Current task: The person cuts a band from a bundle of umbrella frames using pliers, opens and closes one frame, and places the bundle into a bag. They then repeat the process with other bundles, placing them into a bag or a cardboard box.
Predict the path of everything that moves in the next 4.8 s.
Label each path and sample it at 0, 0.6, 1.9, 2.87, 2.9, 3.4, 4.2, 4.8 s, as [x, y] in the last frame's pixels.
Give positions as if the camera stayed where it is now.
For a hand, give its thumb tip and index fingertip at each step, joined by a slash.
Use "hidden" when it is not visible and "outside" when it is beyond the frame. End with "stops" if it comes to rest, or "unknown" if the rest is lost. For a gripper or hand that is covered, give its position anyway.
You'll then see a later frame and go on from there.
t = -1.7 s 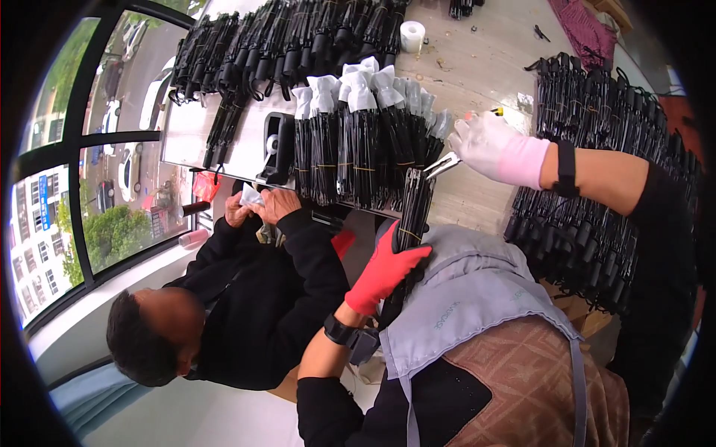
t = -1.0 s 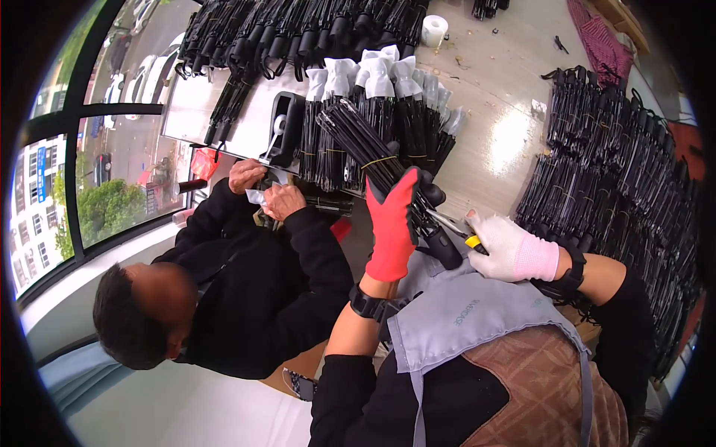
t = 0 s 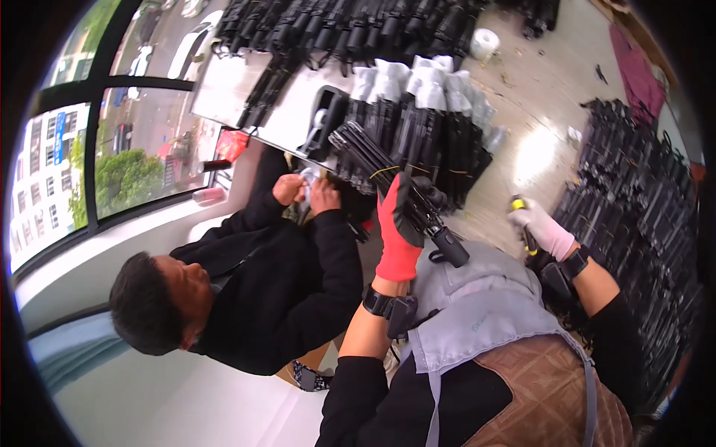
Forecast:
yellow-handled pliers: [522, 219] [514, 205] stops
black folding umbrella frame: [397, 192] [283, 87] stops
black folding umbrella frame: hidden hidden hidden hidden hidden hidden [456, 130] [477, 148]
left hand: [416, 176]/[409, 161] [300, 101]/[279, 90] [564, 230]/[562, 220] [477, 189]/[478, 192] [478, 189]/[479, 192] [488, 189]/[489, 193] [408, 115]/[465, 88] [451, 120]/[478, 69]
right hand: [512, 224]/[513, 217] [536, 239]/[540, 236] [628, 319]/[627, 318] [646, 330]/[648, 320] [641, 324]/[642, 316] [635, 283]/[636, 284] [500, 219]/[523, 192] [520, 260]/[514, 247]

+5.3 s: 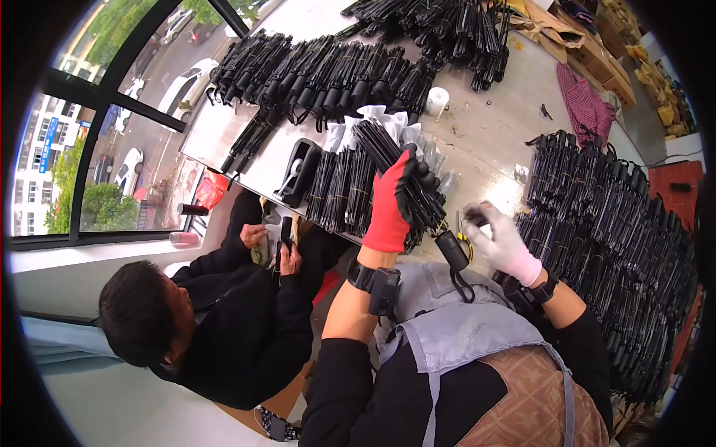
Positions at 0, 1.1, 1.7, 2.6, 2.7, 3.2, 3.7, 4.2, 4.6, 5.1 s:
black folding umbrella frame: [411, 192] [416, 215] [415, 217] [356, 170] [352, 164] [452, 192] [452, 199] [403, 184] [423, 187] [420, 181]
left hand: [408, 153]/[417, 154] [425, 181]/[423, 181] [427, 200]/[426, 192] [347, 144]/[347, 145] [339, 139]/[344, 134] [472, 207]/[471, 188] [473, 219]/[463, 192] [432, 194]/[424, 180] [445, 205]/[437, 187] [439, 197]/[438, 183]
right hand: [461, 234]/[462, 223] [457, 250]/[452, 245] [450, 245]/[450, 242] [499, 245]/[503, 247] [514, 232]/[513, 232] [492, 207]/[477, 176] [484, 214]/[474, 182] [474, 203]/[463, 174] [456, 198]/[444, 169] [449, 196]/[436, 176]

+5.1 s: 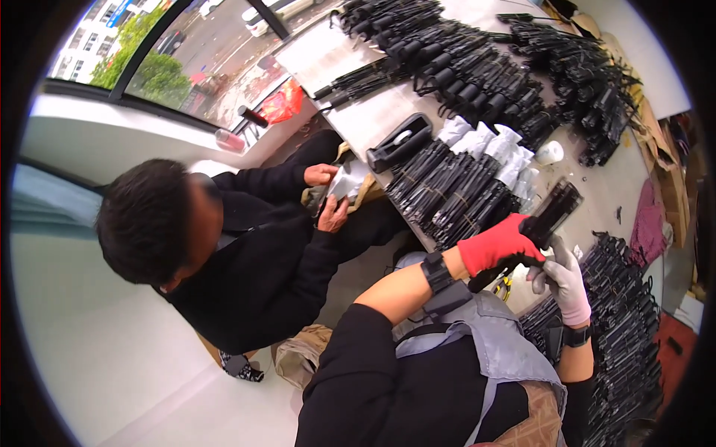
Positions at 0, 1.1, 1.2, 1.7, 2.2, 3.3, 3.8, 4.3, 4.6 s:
black folding umbrella frame: [531, 232] [593, 193] [602, 206] [634, 217] hidden [647, 220] [659, 216] [668, 146] [626, 155]
left hand: [540, 257]/[543, 244] [611, 219]/[614, 216] [613, 217]/[615, 219] [653, 239]/[648, 227] [667, 265]/[662, 248] [668, 192]/[669, 204] [676, 231]/[671, 219] [655, 256]/[640, 237] [593, 203]/[597, 182]
right hand: [548, 261]/[540, 232] [578, 270]/[567, 261] [586, 272]/[570, 266] [611, 269]/[602, 259] [626, 255]/[634, 238] [624, 295]/[607, 283] [630, 273]/[622, 260] [609, 258]/[609, 243] [603, 299]/[587, 293]

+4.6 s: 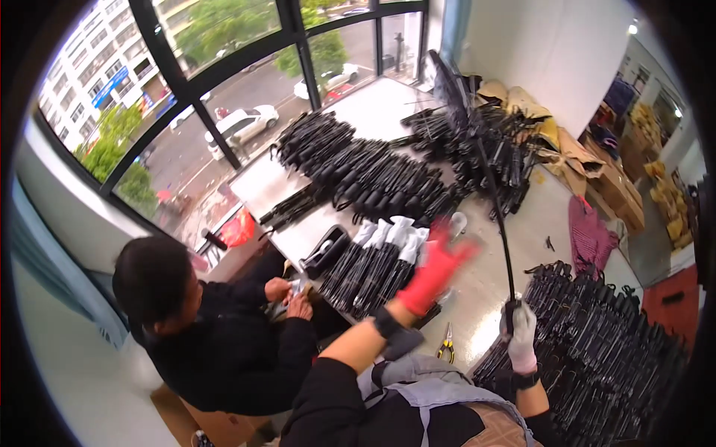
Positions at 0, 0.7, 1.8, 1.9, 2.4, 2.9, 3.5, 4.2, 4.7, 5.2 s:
yellow-handled pliers: [446, 344] [446, 344] [446, 344] [446, 344] [449, 340] [440, 339] [423, 341] [415, 343] [431, 334] [437, 274]
black folding umbrella frame: [490, 184] [478, 233] [465, 289] [454, 285] [394, 310] [393, 313] [374, 308] [384, 303] [372, 297] [385, 315]
left hand: [462, 236]/[466, 220] [462, 188]/[473, 193] [453, 308]/[452, 289] [453, 307]/[452, 287] [399, 296]/[395, 290] [410, 308]/[410, 302] [394, 303]/[395, 299] [405, 303]/[400, 298] [385, 293]/[386, 285] [391, 336]/[395, 330]
right hand: [520, 307]/[505, 311] [508, 300]/[505, 288] [467, 302]/[476, 278] [454, 311]/[459, 300] [440, 352]/[456, 342] [445, 348]/[443, 343] [431, 359]/[432, 349] [427, 365]/[434, 350] [435, 353]/[433, 346] [466, 296]/[457, 283]

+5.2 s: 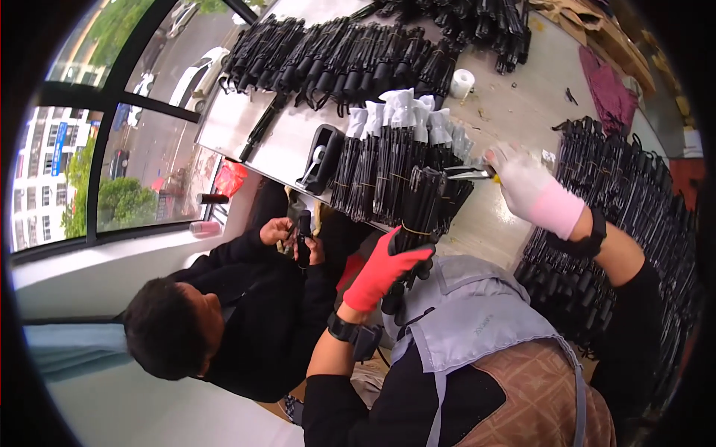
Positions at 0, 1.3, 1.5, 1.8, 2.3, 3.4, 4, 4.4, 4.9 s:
yellow-handled pliers: [483, 173] [495, 229] stops
black folding umbrella frame: [416, 229] [300, 144] stops
bundle of umbrella frames with white-wrapped handles: [423, 154] [423, 154] [423, 154] [422, 157] [444, 160] [459, 164] [446, 162] [476, 163] [452, 160]
left hand: [429, 249]/[432, 237] [340, 142]/[312, 126] [396, 167]/[355, 141] [414, 164]/[364, 144] [460, 181]/[405, 152] [464, 176]/[422, 150] [430, 167]/[426, 163] [466, 185]/[450, 167] [434, 193]/[427, 183]
right hand: [508, 178]/[493, 163] [482, 218]/[496, 214] [462, 189]/[477, 197] [444, 174]/[463, 183] [472, 181]/[467, 185] [481, 185]/[496, 181] [473, 181]/[478, 172] [501, 182]/[487, 180] [480, 180]/[480, 168]

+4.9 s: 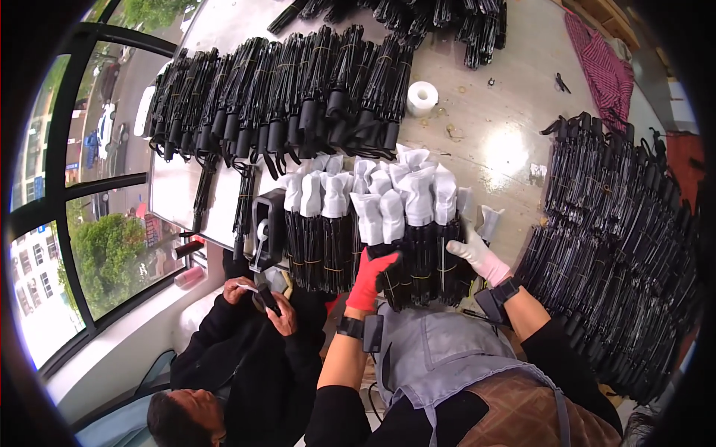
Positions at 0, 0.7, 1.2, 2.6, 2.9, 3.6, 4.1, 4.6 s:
bundle of umbrella frames with white-wrapped handles: [414, 232] [475, 239] [465, 219] [470, 242] [467, 222] [452, 313] [519, 417] [525, 437]
left hand: [400, 256]/[392, 234] [476, 264]/[433, 217] [466, 236]/[427, 200] [425, 231]/[440, 218] [415, 214]/[418, 190] [402, 313]/[420, 287] [519, 404]/[529, 402] [547, 410]/[547, 405]
right hand: [453, 242]/[455, 206] [518, 223]/[488, 213] [516, 201]/[484, 195] [508, 223]/[482, 206] [509, 194]/[466, 183] [505, 341]/[482, 287] [512, 442]/[527, 402] outside/[526, 445]

